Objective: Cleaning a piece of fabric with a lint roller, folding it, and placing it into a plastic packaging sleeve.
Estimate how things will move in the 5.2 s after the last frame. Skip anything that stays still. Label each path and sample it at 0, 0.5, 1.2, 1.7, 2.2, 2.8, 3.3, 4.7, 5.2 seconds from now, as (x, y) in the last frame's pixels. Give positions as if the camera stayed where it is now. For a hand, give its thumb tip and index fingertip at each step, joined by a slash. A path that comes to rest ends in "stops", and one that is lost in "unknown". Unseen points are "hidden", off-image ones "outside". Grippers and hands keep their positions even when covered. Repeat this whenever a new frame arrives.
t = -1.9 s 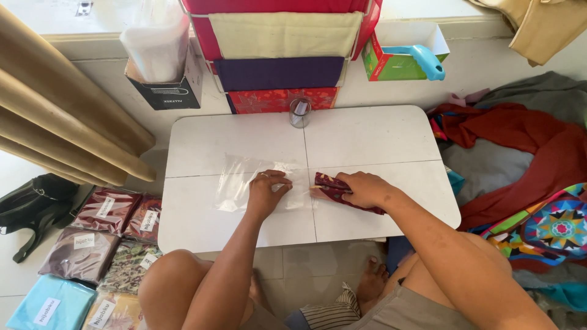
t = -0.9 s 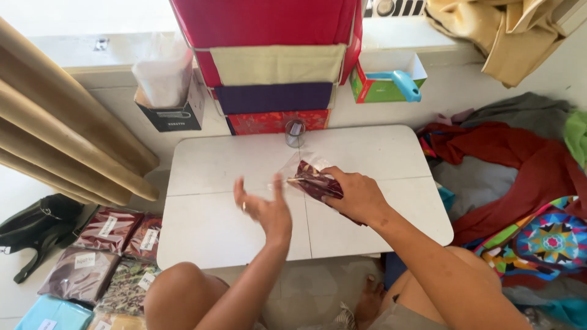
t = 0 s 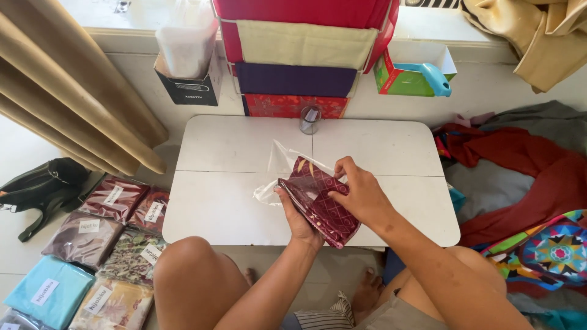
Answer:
folded maroon patterned fabric: (321, 202) (323, 189) (303, 194) (302, 191) (301, 184) (330, 191) (323, 183) (287, 180) (287, 180)
clear plastic sleeve: (295, 179) (297, 171) (298, 188) (299, 187) (299, 182) (330, 193) (323, 180) (296, 180) (296, 180)
left hand: (275, 187)/(315, 174) (280, 181)/(314, 171) (253, 185)/(305, 172) (261, 189)/(305, 172) (264, 184)/(310, 169) (327, 198)/(317, 171) (327, 168)/(323, 162) unknown
right hand: (333, 194)/(336, 172) (334, 187)/(341, 177) (322, 212)/(317, 207) (315, 215)/(309, 208) (308, 236)/(308, 196) (360, 186)/(351, 172) (346, 207)/(354, 146) (317, 121)/(311, 122) (314, 117)/(312, 118)

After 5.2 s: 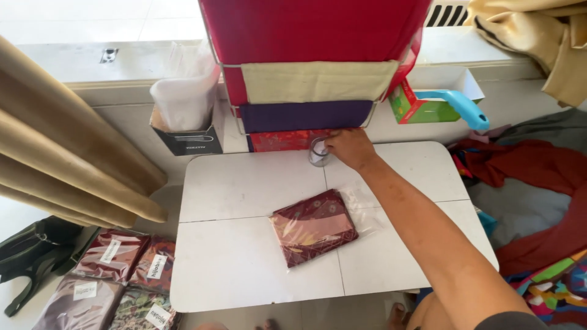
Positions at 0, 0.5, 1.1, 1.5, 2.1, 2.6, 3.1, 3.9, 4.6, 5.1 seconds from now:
folded maroon patterned fabric: (315, 228) (315, 228) (318, 225) (317, 225) (319, 231) (322, 232) (330, 228) (343, 242) (350, 245) (349, 218)
clear plastic sleeve: (324, 225) (324, 225) (328, 222) (325, 223) (327, 228) (329, 227) (336, 221) (347, 229) (355, 233) (353, 201)
white hijabku label card: hidden (342, 145) (393, 203) (370, 193) (361, 204) (362, 207) (361, 211) (361, 222) (361, 239) (351, 212)
right hand: (330, 147)/(327, 148) (351, 145)/(354, 139) (388, 200)/(390, 192) (368, 189)/(368, 189) (363, 205)/(357, 201) (367, 214)/(361, 206) (369, 218)/(364, 209) (367, 229)/(364, 215) (402, 206)/(392, 180) (394, 192)/(388, 176)

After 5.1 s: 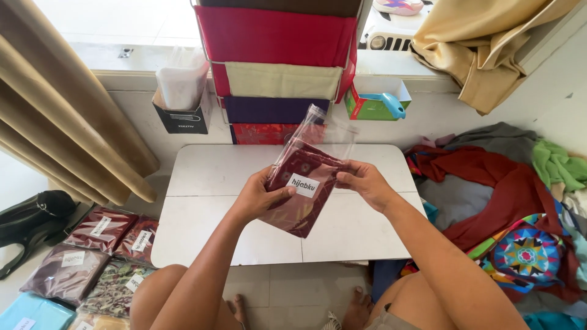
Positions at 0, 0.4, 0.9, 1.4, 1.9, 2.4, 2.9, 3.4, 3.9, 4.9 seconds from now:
folded maroon patterned fabric: (300, 189) (309, 195) (308, 193) (308, 194) (309, 197) (310, 198) (305, 196) (314, 207) (301, 218) (306, 218)
clear plastic sleeve: (305, 177) (309, 189) (308, 187) (307, 185) (308, 187) (310, 194) (305, 196) (314, 207) (301, 218) (306, 218)
white hijabku label card: (303, 185) (308, 199) (305, 196) (305, 199) (306, 202) (307, 205) (304, 202) (311, 204) (297, 211) (294, 211)
left hand: (297, 194)/(290, 182) (295, 183)/(296, 170) (289, 176)/(291, 172) (288, 172)/(292, 179) (286, 174)/(287, 171) (285, 176)/(285, 174) (286, 201)/(284, 182) (296, 192)/(289, 196) (290, 202)/(281, 206) (289, 201)/(281, 204)
right hand: (338, 171)/(335, 160) (331, 186)/(328, 171) (333, 175)/(328, 170) (334, 174)/(331, 173) (337, 175)/(335, 172) (339, 178)/(334, 175) (330, 197)/(331, 182) (328, 179)/(327, 176) (282, 220)/(293, 191) (280, 222)/(291, 192)

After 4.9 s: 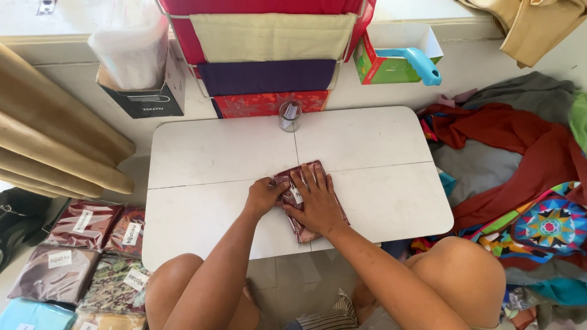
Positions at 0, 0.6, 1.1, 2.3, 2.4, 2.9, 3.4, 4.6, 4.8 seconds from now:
folded maroon patterned fabric: (311, 202) (311, 202) (310, 202) (311, 202) (311, 202) (310, 202) (311, 203) (323, 306) (317, 316)
clear plastic sleeve: (311, 202) (311, 202) (310, 202) (311, 202) (311, 202) (310, 202) (311, 203) (323, 306) (317, 316)
white hijabku label card: (297, 194) (297, 195) (297, 195) (296, 197) (296, 197) (296, 197) (296, 197) (325, 310) (314, 320)
left hand: (290, 183)/(281, 186) (289, 184)/(280, 186) (287, 185)/(279, 186) (287, 186)/(278, 188) (287, 186)/(278, 188) (287, 187)/(278, 188) (287, 187)/(277, 187) outside outside
right hand: (283, 209)/(292, 174) (283, 209)/(291, 174) (283, 209)/(292, 175) (282, 208)/(291, 175) (282, 209)/(291, 175) (282, 208)/(291, 175) (283, 210)/(292, 176) (356, 241)/(366, 228) (350, 235)/(349, 225)

